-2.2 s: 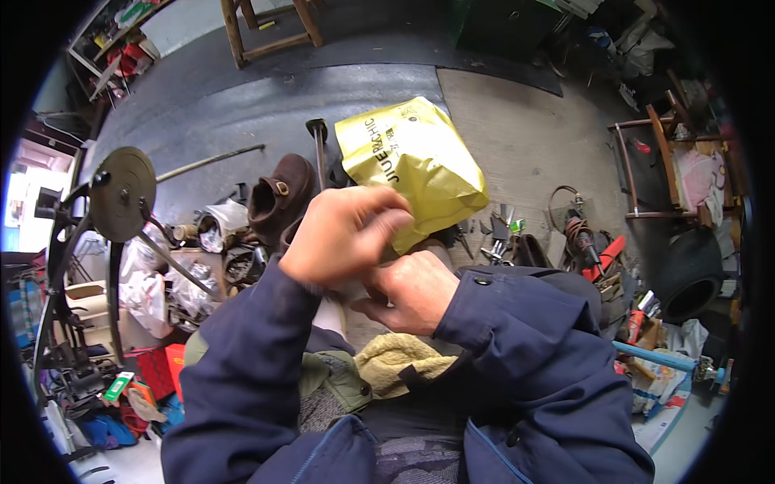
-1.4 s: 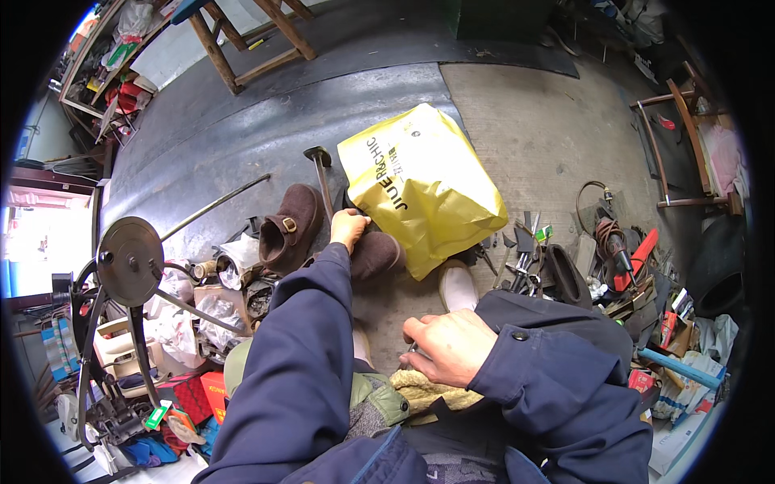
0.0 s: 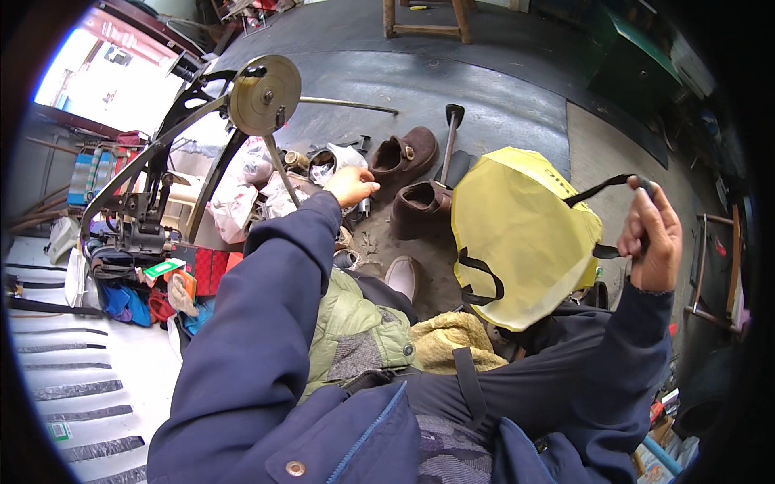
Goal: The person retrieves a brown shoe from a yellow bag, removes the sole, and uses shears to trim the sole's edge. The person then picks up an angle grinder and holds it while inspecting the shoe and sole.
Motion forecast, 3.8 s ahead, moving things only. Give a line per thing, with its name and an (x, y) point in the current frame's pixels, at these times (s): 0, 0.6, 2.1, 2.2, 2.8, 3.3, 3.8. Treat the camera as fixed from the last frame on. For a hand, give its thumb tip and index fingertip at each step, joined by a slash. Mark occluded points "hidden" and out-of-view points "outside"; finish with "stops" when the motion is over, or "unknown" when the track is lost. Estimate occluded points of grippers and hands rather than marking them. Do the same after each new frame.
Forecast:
yellow tote bag with black handles: (523, 240) (551, 208) (572, 228) (572, 233) (561, 208) (573, 212) (593, 227)
brown suede buckle boot: (404, 157) (408, 154) (466, 257) (458, 256) (435, 254) (437, 254) (428, 257)
left hand: (376, 187)/(371, 183) (398, 174)/(393, 167) (435, 268)/(444, 264) (431, 265)/(437, 261) (435, 217)/(437, 204) (420, 236)/(425, 224) (406, 253)/(418, 233)
right hand: (643, 193)/(629, 183) (659, 199)/(658, 184) (655, 193)/(664, 175) (652, 192)/(662, 174) (636, 191)/(646, 169) (627, 191)/(631, 176) (603, 182)/(621, 165)

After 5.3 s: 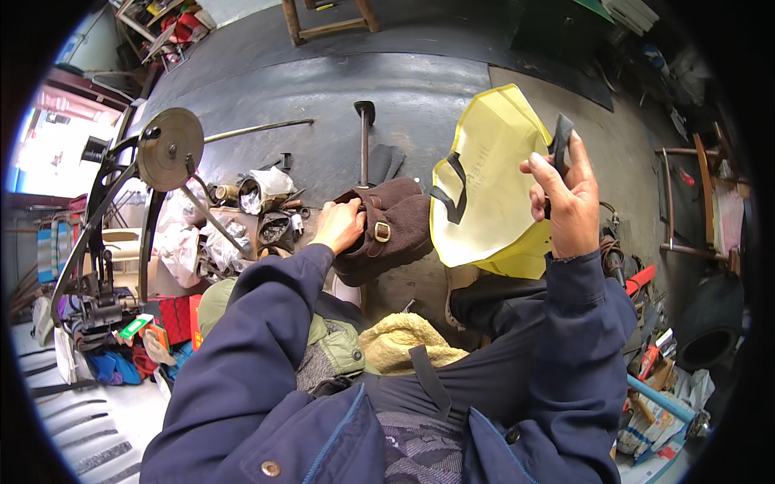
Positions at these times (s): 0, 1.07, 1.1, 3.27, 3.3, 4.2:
yellow tote bag with black handles: (496, 184) (471, 191) (470, 191) (376, 196) (373, 194) (373, 206)
brown suede buckle boot: (385, 240) (324, 177) (321, 173) (343, 203) (347, 203) (419, 199)
brown suede buckle boot: (390, 195) hidden hidden (330, 175) (339, 177) (379, 190)
left hand: (362, 213)/(358, 207) (279, 171)/(288, 163) (273, 167)/(283, 161) (316, 205)/(315, 205) (329, 205)/(326, 206) (399, 220)/(387, 215)
right hand: (536, 156)/(553, 126) (514, 167)/(532, 128) (510, 169)/(527, 127) (333, 286)/(340, 237) (338, 279)/(347, 227) (385, 270)/(380, 253)

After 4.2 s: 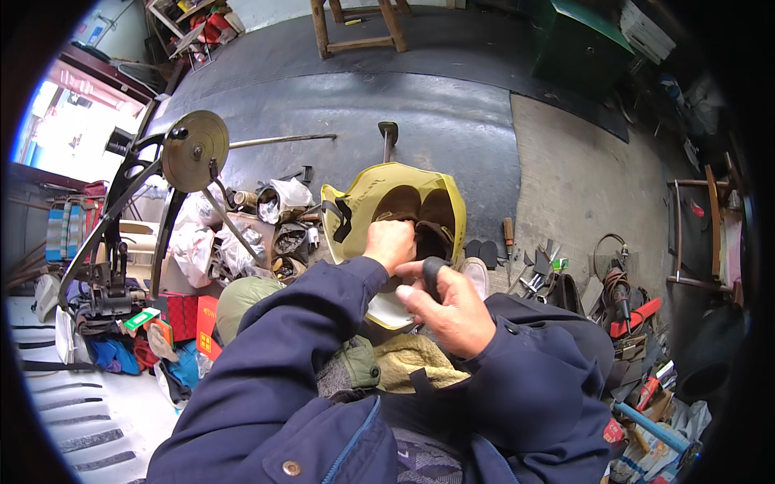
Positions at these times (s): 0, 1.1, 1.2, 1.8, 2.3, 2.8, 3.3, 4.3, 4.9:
yellow tote bag with black handles: (394, 230) (398, 237) (399, 238) (421, 228) (436, 228) (365, 173) (273, 86) (251, 130) (255, 132)
brown suede buckle boot: (436, 224) (442, 229) (442, 229) (440, 234) (411, 200) (373, 157) (275, 90) (268, 126) (275, 130)
brown suede buckle boot: (397, 212) (398, 237) (400, 235) (403, 226) (380, 206) (349, 179) (263, 100) (245, 135) (248, 142)
left hand: (415, 243)/(404, 237) (344, 216)/(337, 211) (344, 196)/(345, 204) (393, 292)/(384, 281) (358, 224)/(372, 227) (320, 27)/(318, 41) (229, 49)/(225, 55) (304, 135)/(300, 129) (278, 161)/(273, 151)
right hand: (401, 292)/(397, 275) (402, 270)/(399, 256) (398, 269)/(397, 253) (366, 258)/(379, 250) (370, 257)/(389, 269) (459, 243)/(461, 219) (429, 251)/(430, 229) (423, 280)/(418, 258) (416, 274)/(416, 265)

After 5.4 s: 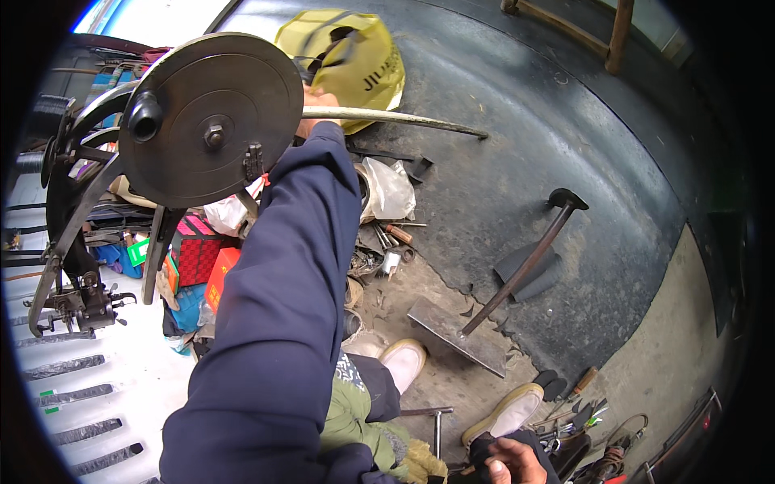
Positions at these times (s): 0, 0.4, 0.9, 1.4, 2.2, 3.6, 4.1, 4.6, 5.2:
yellow tote bag with black handles: (343, 67) (358, 64) (356, 77) (316, 70) hidden (317, 110) stops
iron cobbler's last stand: (518, 273) (518, 273) (518, 273) (518, 273) (518, 273) (518, 273) (507, 265) (494, 280) (462, 334)
left hand: (324, 94)/(313, 89) (398, 134)/(400, 119) (424, 130)/(430, 107) (361, 117)/(355, 99) (401, 170)/(399, 153) (465, 399)/(470, 379) (518, 268)/(496, 233) (507, 270)/(493, 277) (471, 331)/(462, 327)
right hand: (490, 463)/(496, 443) (488, 462)/(494, 442) (491, 454)/(494, 433) (495, 450)/(497, 432) outside/(486, 465) unknown

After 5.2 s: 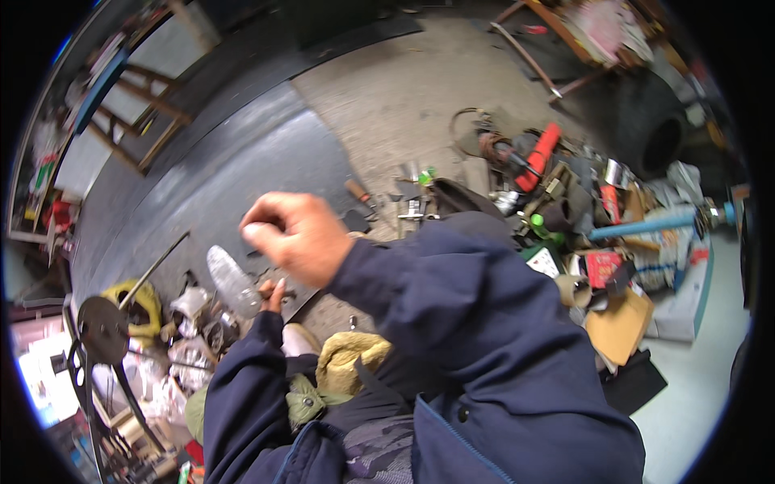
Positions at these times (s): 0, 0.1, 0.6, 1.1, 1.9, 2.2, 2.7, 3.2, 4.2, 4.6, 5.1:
iron cobbler's last stand: (260, 290) (256, 288) (244, 305) (253, 297) (230, 288) stops
brown flat shoe with black sole: (555, 215) (555, 215) (555, 215) (574, 202) (597, 186) (499, 100) (247, 284) (180, 310) (204, 311) (184, 299) (184, 296)
black rubber heel piece: (358, 220) (358, 220) (358, 220) (358, 220) (358, 220) (358, 220) (358, 220) (358, 220) (369, 207) (213, 219) (220, 285)
left hand: (279, 284)/(278, 290) (277, 288)/(275, 287) (271, 299)/(267, 291) (258, 309)/(249, 295) (270, 337)/(267, 337) (265, 313)/(283, 312) (222, 306)/(236, 276) (169, 328)/(170, 305) (175, 322)/(188, 299) (166, 312)/(178, 283) (174, 311)/(183, 278)
right hand: (249, 230)/(250, 228) (247, 235)/(247, 232) (245, 232)/(246, 231) (516, 160)/(517, 150) (618, 180)/(619, 187) (584, 114)/(560, 106) (298, 273)/(290, 283) (333, 183)/(332, 180) (359, 204)/(368, 186) (229, 226)/(230, 210) (237, 309)/(237, 299)

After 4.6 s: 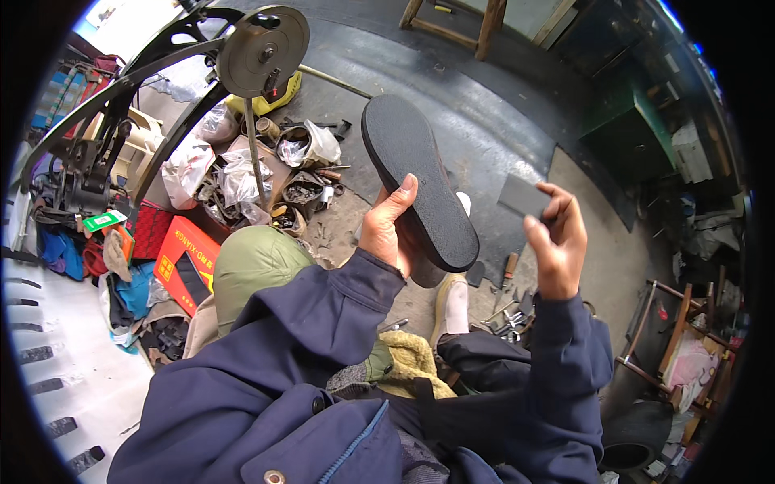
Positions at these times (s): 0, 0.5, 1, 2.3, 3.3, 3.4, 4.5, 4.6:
brown flat shoe with black sole: (419, 184) (426, 189) (437, 187) (436, 213) (446, 206) (446, 206) (445, 193) (439, 193)
black rubber heel piece: (523, 197) (474, 238) (480, 238) (446, 220) (481, 243) (481, 242) (483, 246) (475, 250)
left hand: (410, 174)/(428, 165) (421, 189)/(439, 172) (437, 196)/(447, 178) (429, 198)/(447, 199) (447, 228)/(457, 191) (448, 229)/(458, 191) (465, 242)/(462, 193) (470, 244)/(460, 195)
right hand: (531, 225)/(546, 221) (466, 271)/(488, 275) (468, 273)/(489, 272) (455, 267)/(484, 225) (473, 266)/(493, 240) (473, 266)/(493, 239) (469, 272)/(499, 242) (458, 277)/(497, 244)

